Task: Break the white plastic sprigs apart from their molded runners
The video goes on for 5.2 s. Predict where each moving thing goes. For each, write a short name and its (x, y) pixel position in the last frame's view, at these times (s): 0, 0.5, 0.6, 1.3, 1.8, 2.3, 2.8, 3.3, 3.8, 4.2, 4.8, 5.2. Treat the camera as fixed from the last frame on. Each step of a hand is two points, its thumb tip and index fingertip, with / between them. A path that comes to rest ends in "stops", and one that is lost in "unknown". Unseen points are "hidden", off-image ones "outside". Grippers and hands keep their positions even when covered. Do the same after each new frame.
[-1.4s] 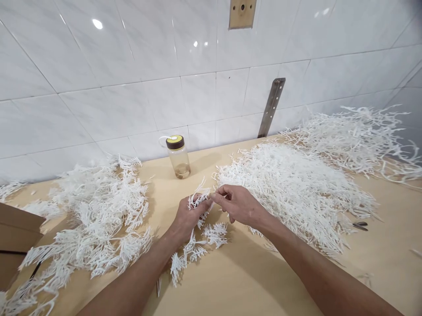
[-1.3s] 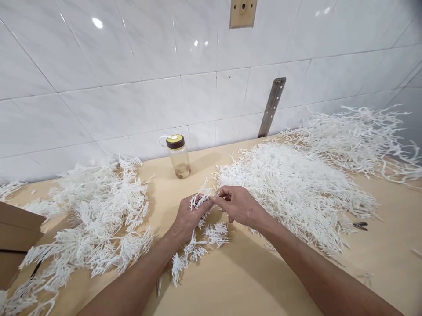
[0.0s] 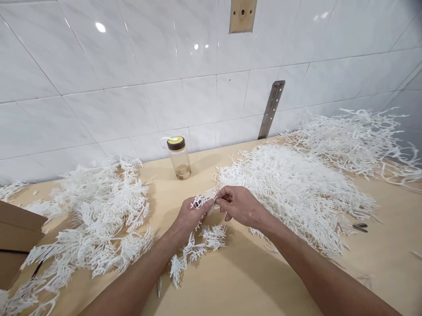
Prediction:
left hand: (217, 199)/(212, 208) (213, 199)/(211, 207) (214, 200)/(212, 206) (214, 201)/(213, 203) (208, 198)/(207, 199) (208, 199)/(207, 197) (212, 200)/(210, 199) (210, 200)/(210, 200) (212, 197)/(208, 202) (211, 196)/(207, 202) (208, 195)/(206, 204) (209, 196)/(206, 206)
right hand: (219, 203)/(217, 204) (218, 202)/(215, 205) (218, 201)/(216, 204) (219, 193)/(218, 195) (214, 198)/(215, 202) (212, 206)/(213, 206) (214, 199)/(215, 203) (214, 199)/(214, 201) (217, 198)/(215, 202) (214, 203)/(213, 208) (214, 199)/(213, 203) (225, 190)/(225, 193)

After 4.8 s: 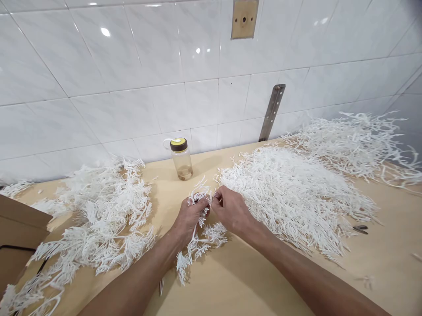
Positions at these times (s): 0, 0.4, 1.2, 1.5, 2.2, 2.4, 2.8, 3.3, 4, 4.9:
right hand: (216, 200)/(215, 203) (227, 191)/(226, 193) (215, 199)/(214, 206) (213, 200)/(216, 206) (215, 201)/(215, 205) (215, 201)/(215, 205) (217, 200)/(214, 205) (215, 203)/(214, 209) (227, 192)/(226, 196) (214, 201)/(210, 202)

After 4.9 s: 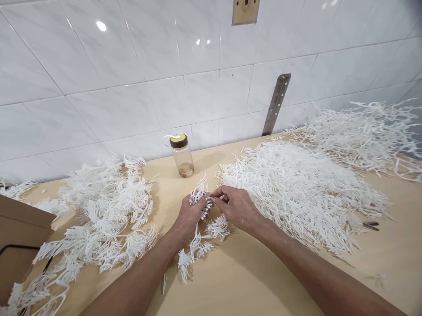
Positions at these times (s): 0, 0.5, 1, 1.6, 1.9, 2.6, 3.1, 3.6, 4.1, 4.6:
right hand: (216, 198)/(212, 199) (217, 198)/(214, 202) (215, 199)/(213, 203) (214, 200)/(213, 204) (213, 200)/(212, 203) (214, 197)/(212, 200) (213, 197)/(213, 202) (219, 193)/(218, 196) (221, 186)/(220, 196) (215, 196)/(214, 198)

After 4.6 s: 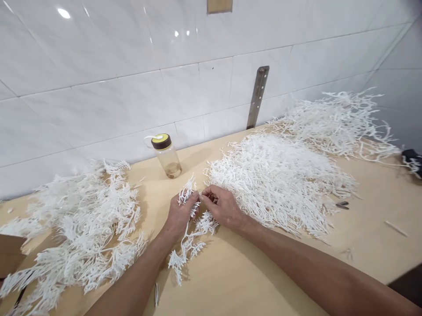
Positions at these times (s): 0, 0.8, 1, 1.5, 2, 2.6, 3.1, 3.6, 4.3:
left hand: (201, 191)/(197, 201) (202, 192)/(198, 203) (201, 191)/(197, 200) (195, 188)/(195, 196) (198, 194)/(200, 195) (198, 198)/(197, 192) (196, 191)/(192, 192) (199, 192)/(198, 201) (200, 193)/(199, 197)
right hand: (203, 197)/(202, 198) (203, 200)/(203, 201) (204, 203)/(205, 205) (204, 198)/(208, 199) (207, 185)/(212, 192) (203, 192)/(204, 196) (204, 189)/(208, 195) (204, 190)/(207, 195) (202, 194)/(203, 196)

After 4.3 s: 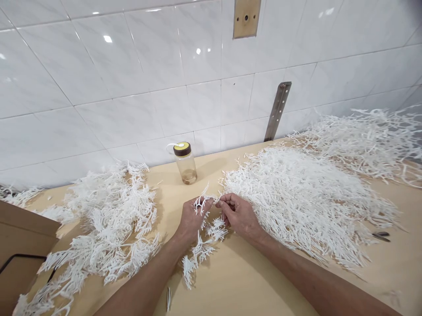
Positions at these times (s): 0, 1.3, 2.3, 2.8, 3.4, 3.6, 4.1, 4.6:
left hand: (218, 200)/(216, 205) (215, 200)/(206, 211) (215, 203)/(210, 211) (215, 206)/(211, 213) (212, 208)/(207, 214) stops
right hand: (219, 202)/(219, 204) (216, 210)/(219, 212) (216, 205)/(216, 209) (217, 211)/(218, 211) (217, 212)/(218, 214) (216, 211)/(217, 213) (217, 209)/(219, 213) (220, 203)/(224, 205)

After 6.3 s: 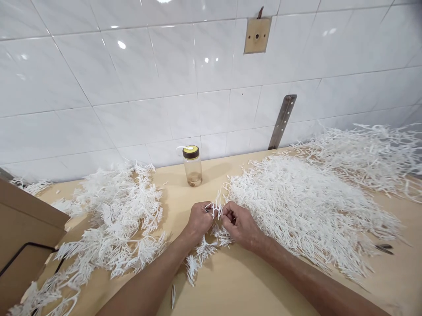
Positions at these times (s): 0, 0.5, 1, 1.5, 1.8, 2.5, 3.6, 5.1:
left hand: (217, 215)/(214, 217) (223, 208)/(216, 215) (229, 209)/(220, 216) (230, 211)/(221, 218) (230, 209)/(218, 218) (226, 211)/(216, 217) (235, 216)/(228, 226) (236, 218)/(229, 228)
right hand: (222, 220)/(225, 222) (234, 194)/(239, 198) (226, 207)/(225, 211) (226, 209)/(228, 216) (227, 209)/(227, 213) (230, 206)/(228, 210) (228, 211)/(230, 218) (228, 212)/(230, 219)

